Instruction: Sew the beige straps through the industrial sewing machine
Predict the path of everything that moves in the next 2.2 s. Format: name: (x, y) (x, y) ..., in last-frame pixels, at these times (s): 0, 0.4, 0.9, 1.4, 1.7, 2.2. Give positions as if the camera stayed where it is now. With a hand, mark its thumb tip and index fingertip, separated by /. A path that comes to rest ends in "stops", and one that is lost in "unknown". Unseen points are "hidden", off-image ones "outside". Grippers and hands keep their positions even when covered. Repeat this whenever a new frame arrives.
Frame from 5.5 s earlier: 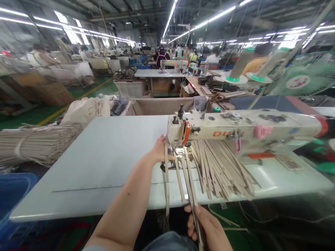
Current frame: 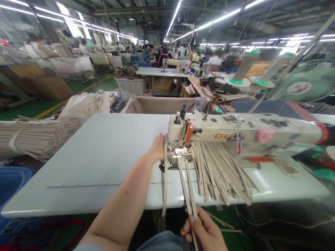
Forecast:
small bunch of beige straps: (191, 202) (190, 202) (188, 199) (186, 197) (185, 194) (186, 194)
left hand: (170, 154)/(171, 138) (170, 152)/(172, 139) (171, 143)/(174, 140) stops
right hand: (190, 211)/(185, 212) (189, 210)/(184, 211) (186, 205)/(181, 200) (183, 203)/(178, 195) (182, 196)/(178, 192) (183, 195)/(179, 191)

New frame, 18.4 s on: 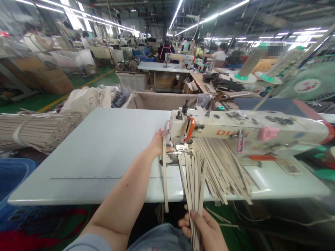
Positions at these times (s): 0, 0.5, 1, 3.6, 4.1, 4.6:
larger bunch of beige straps: (195, 199) (193, 197) (190, 193) (192, 198) (193, 197) (191, 194)
right hand: (189, 206)/(185, 207) (186, 202)/(185, 208) (182, 193)/(182, 196) (186, 204)/(181, 204) (186, 203)/(183, 205) (183, 198)/(183, 198)

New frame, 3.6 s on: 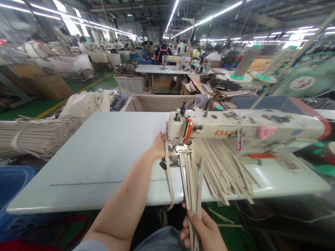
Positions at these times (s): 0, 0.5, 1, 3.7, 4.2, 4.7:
right hand: (187, 206)/(182, 206) (188, 205)/(184, 207) (184, 199)/(184, 199) (188, 205)/(183, 205) (189, 206)/(185, 205) (182, 197)/(182, 195)

